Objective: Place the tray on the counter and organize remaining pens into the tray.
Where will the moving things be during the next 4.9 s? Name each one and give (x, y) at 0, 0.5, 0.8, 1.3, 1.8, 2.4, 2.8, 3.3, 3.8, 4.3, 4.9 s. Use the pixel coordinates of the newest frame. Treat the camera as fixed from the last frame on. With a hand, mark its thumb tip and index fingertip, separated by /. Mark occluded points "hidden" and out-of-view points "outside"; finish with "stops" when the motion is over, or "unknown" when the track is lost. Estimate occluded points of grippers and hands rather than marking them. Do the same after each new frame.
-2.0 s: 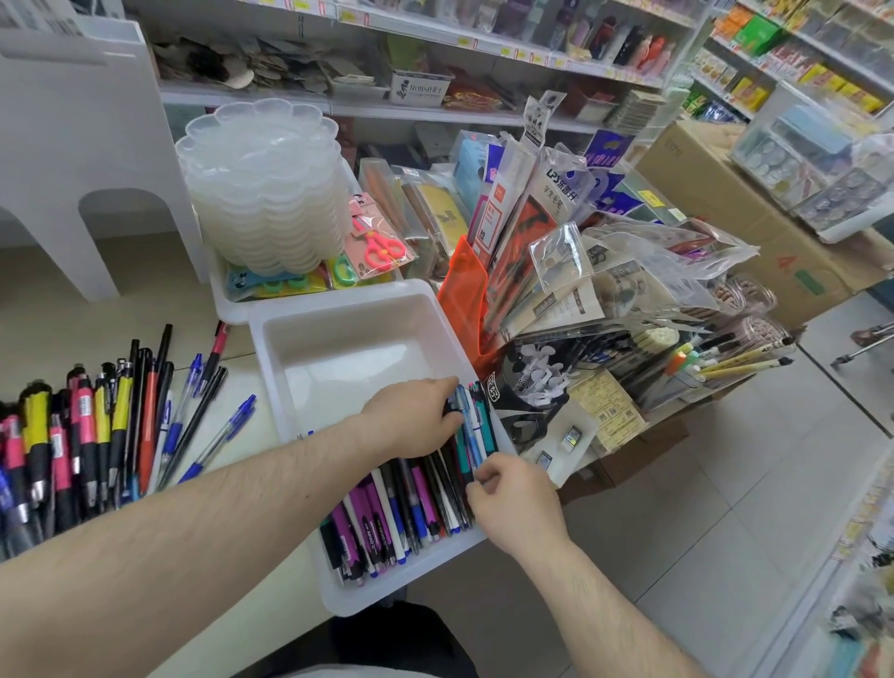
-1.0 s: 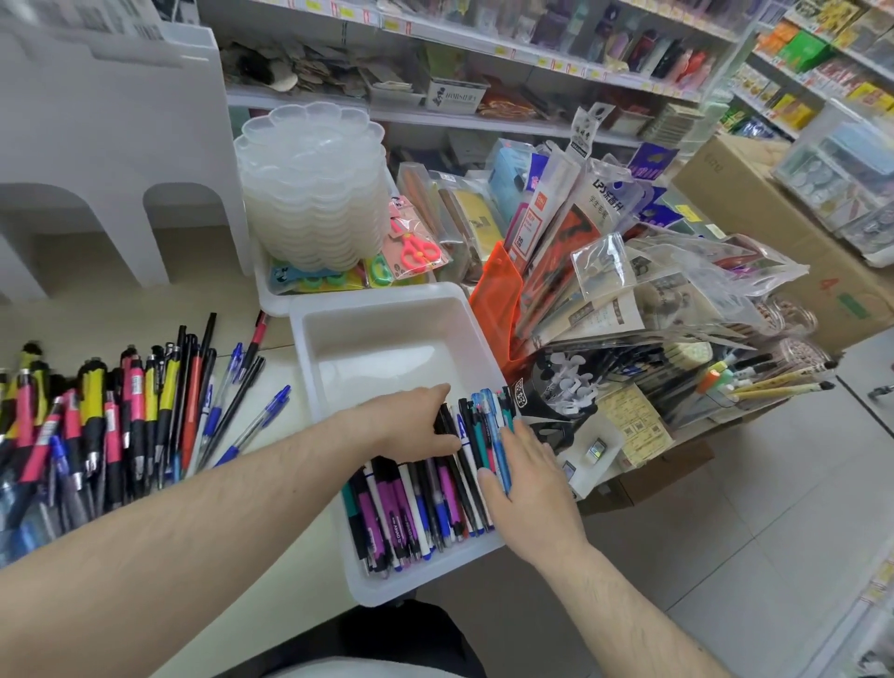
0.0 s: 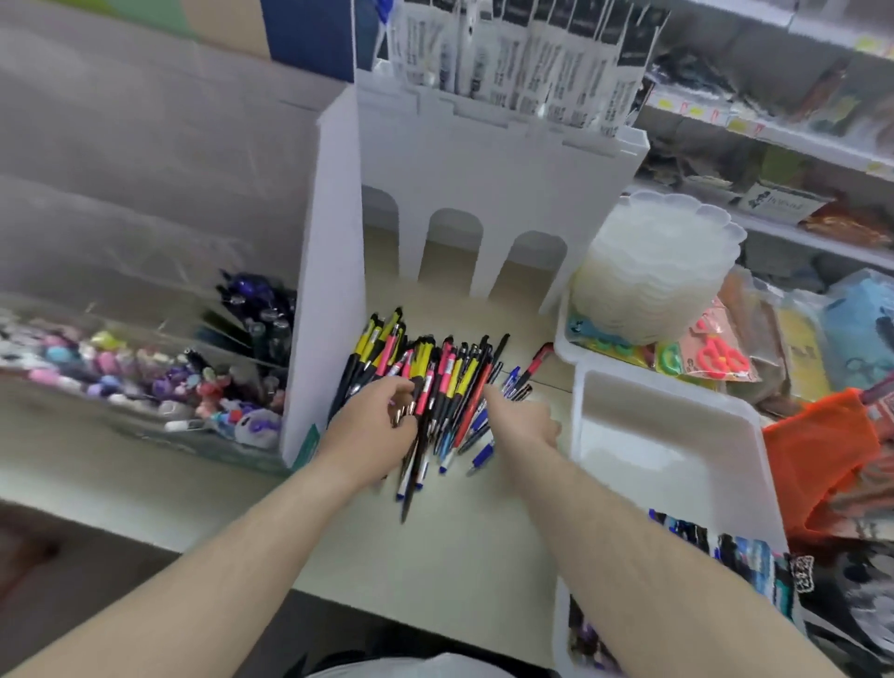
bunch of blue, black and red pens: (492, 403) (486, 405) (484, 409) (494, 430) (517, 456) (546, 355) (560, 346) (587, 354) (572, 370) (576, 389) (681, 371)
left hand: (411, 413)/(418, 380) (406, 442)/(415, 410) (434, 482)/(453, 459) (427, 471)/(435, 459) (468, 390)/(484, 416) (483, 404)/(520, 429) (510, 369)/(542, 372) (545, 381)/(574, 392) (550, 388)/(581, 384) (546, 388)/(562, 386) (552, 389)/(569, 399)
right hand: (490, 387)/(527, 415) (444, 401)/(497, 404) (456, 411)/(484, 413) (479, 459)/(481, 449) (491, 463)/(494, 457) (507, 363)/(532, 351) (507, 357)/(546, 322) (531, 362)/(590, 330) (516, 378)/(575, 331) (496, 390)/(536, 362) (631, 399)/(633, 399)

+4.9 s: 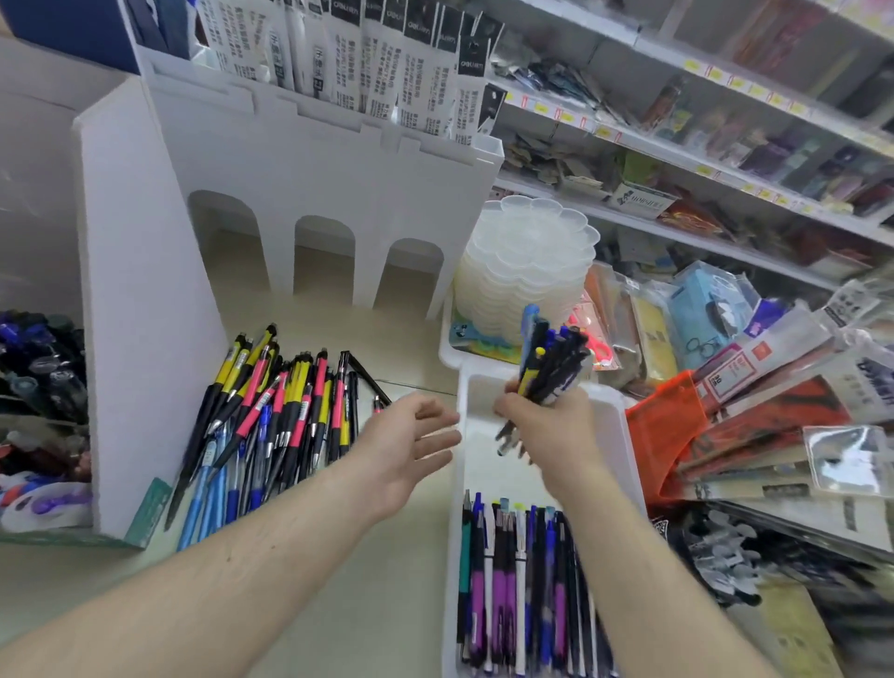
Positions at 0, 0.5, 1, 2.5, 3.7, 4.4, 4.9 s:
bunch of blue, black and red pens: (545, 375) (500, 439) (509, 445) stops
bunch of black, yellow and white pens: hidden hidden hidden (358, 425) (341, 447) (355, 480) (373, 457)
left hand: (432, 403)/(449, 411) (441, 410)/(452, 405) (458, 420)/(471, 421) (264, 496)/(277, 474) (311, 508)/(290, 473) (315, 508)/(288, 476) (278, 480)/(277, 481)
right hand: (504, 406)/(505, 406) (519, 455)/(509, 420) (548, 460)/(543, 424) (379, 428)/(380, 405) (322, 448)/(367, 419) (350, 487)/(369, 444) (346, 464)/(361, 448)

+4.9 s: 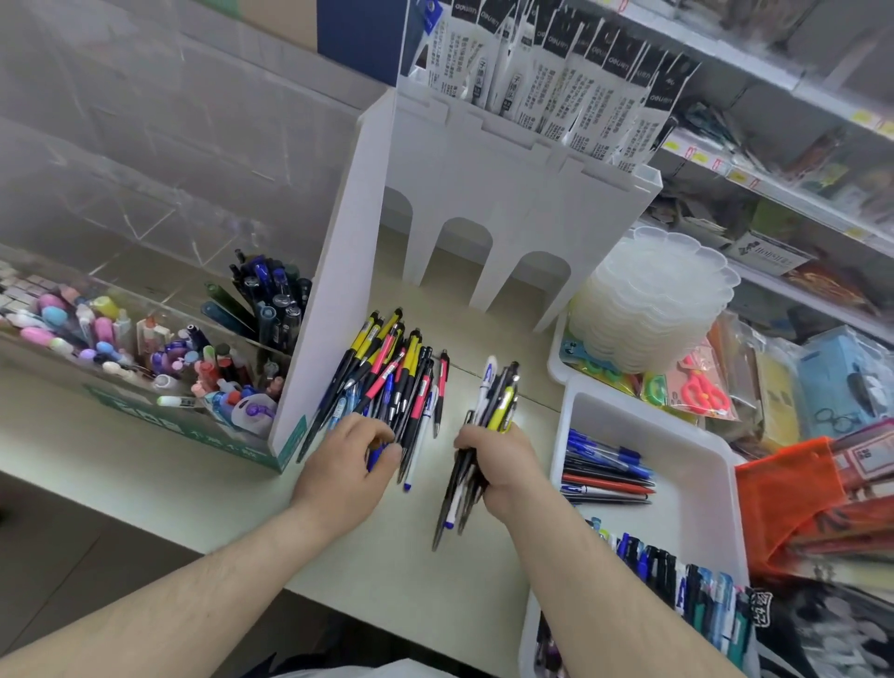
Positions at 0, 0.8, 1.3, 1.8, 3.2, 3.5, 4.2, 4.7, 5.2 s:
bunch of black, yellow and white pens: (478, 445) (579, 360) (541, 389) (578, 405) (597, 492) (594, 491) (611, 500) stops
left hand: (397, 443)/(394, 444) (519, 385)/(553, 401) (517, 396)/(540, 389) (544, 407)/(560, 406) (540, 436)/(542, 428) (532, 438)/(532, 427) (458, 433)/(465, 427) (340, 478)/(347, 455) (322, 465)/(346, 452)
right hand: (453, 445)/(468, 434) (510, 368)/(552, 350) (478, 393)/(506, 378) (519, 394)/(544, 390) (594, 509)/(597, 481) (582, 496)/(593, 477) (513, 414)/(508, 415) (420, 396)/(446, 399) (405, 413)/(437, 404)

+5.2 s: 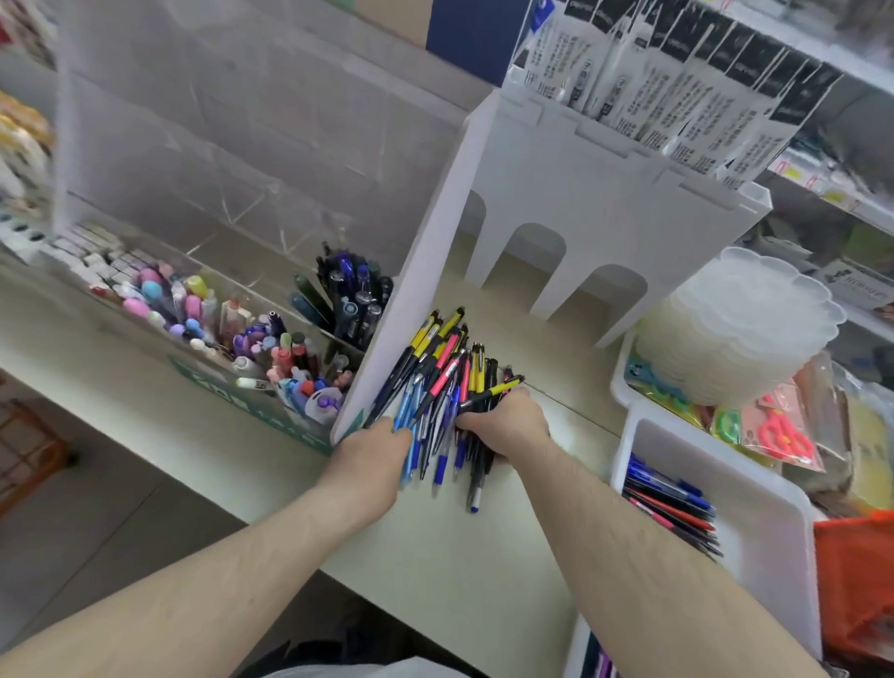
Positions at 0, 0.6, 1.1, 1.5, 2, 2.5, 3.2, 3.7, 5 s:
bunch of mostly black pens with blue and yellow ones: (475, 426) (490, 452) (487, 454) (489, 470) (501, 491) (522, 459) (517, 474) (548, 461) (638, 391)
left hand: (375, 460)/(398, 450) (423, 444)/(428, 441) (432, 446)/(437, 444) (433, 449)/(436, 449) (485, 413)/(490, 446) (482, 397)/(502, 434) (498, 376)/(508, 388) (520, 370)/(523, 417) (557, 422)/(600, 443)
right hand: (458, 416)/(492, 412) (469, 451)/(496, 433) (484, 460)/(496, 444) (469, 475)/(473, 463) (470, 499)/(472, 480) (497, 464)/(502, 438) (493, 485)/(501, 443) (518, 441)/(532, 434) (584, 401)/(625, 376)

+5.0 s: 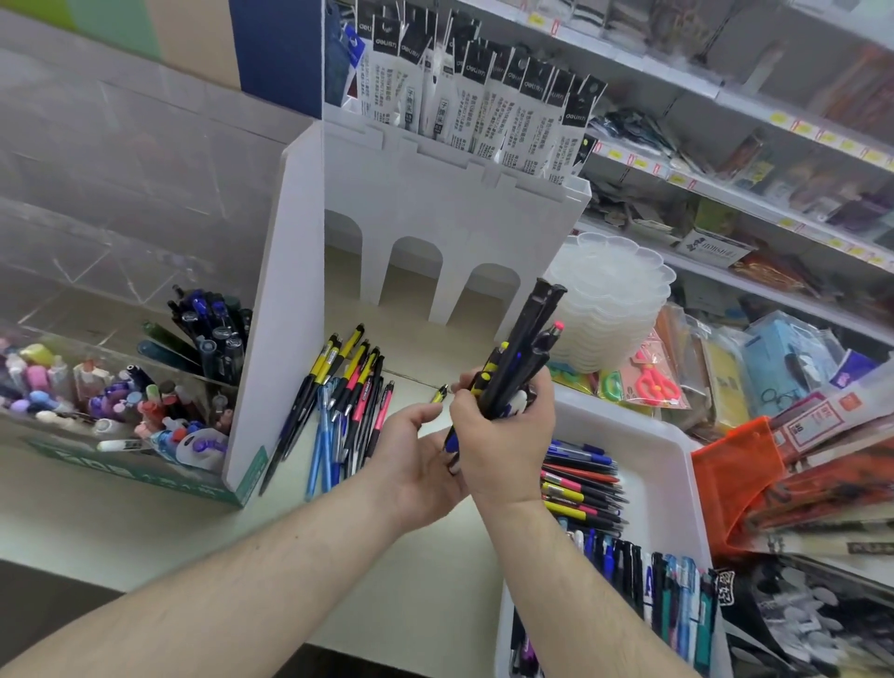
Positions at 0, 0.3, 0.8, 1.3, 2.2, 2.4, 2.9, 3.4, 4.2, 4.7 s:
bunch of mostly black pens with blue and yellow ones: (508, 370) (505, 391) (502, 405) (528, 414) (556, 453) (561, 448) (569, 454) (574, 455) stops
bunch of pink, yellow, blue and black pens: hidden hidden hidden hidden hidden hidden hidden hidden (402, 430) (391, 466)
left hand: (450, 415)/(492, 425) (478, 401)/(500, 408) (471, 399)/(496, 404) (476, 414)/(497, 422) (506, 421)/(516, 424) (512, 421)/(524, 420) (538, 453)/(543, 430) (538, 454)/(544, 431) (357, 473)/(369, 439) (311, 510)/(335, 449)
right hand: (460, 390)/(488, 359) (455, 387)/(495, 360) (437, 398)/(479, 378) (487, 403)/(494, 405) (586, 457)/(569, 434) (575, 457)/(578, 410) (608, 447)/(618, 457) (617, 433)/(619, 446) (428, 405)/(423, 396) (394, 479)/(401, 466)

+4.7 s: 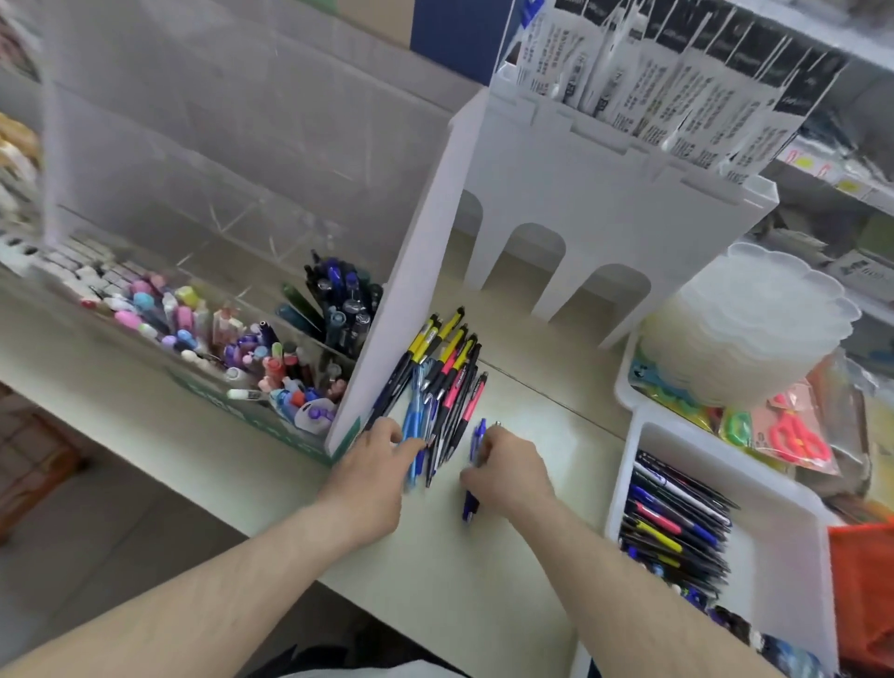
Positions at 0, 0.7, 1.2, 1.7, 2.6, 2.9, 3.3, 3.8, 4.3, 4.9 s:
bunch of pink, yellow, blue and black pens: (475, 461) (468, 408) (516, 442) (546, 455) (575, 421) (571, 433) (567, 444) (626, 410) (613, 413) (657, 447)
left hand: (393, 487)/(422, 431) (445, 449)/(429, 384) (471, 463)/(465, 412) (472, 435)/(476, 399) (589, 273)/(633, 320) (585, 286)/(618, 335) (602, 360)/(617, 345) (546, 417)/(591, 449) (594, 425)/(623, 422) (618, 445)/(643, 450)
right hand: (476, 475)/(485, 463) (436, 401)/(491, 393) (513, 445)/(529, 430) (528, 454)/(529, 451) (533, 426)/(556, 399) (532, 438)/(554, 411) (524, 431)/(553, 399) (580, 388)/(620, 385) (567, 404)/(610, 392) (609, 425)/(641, 438)

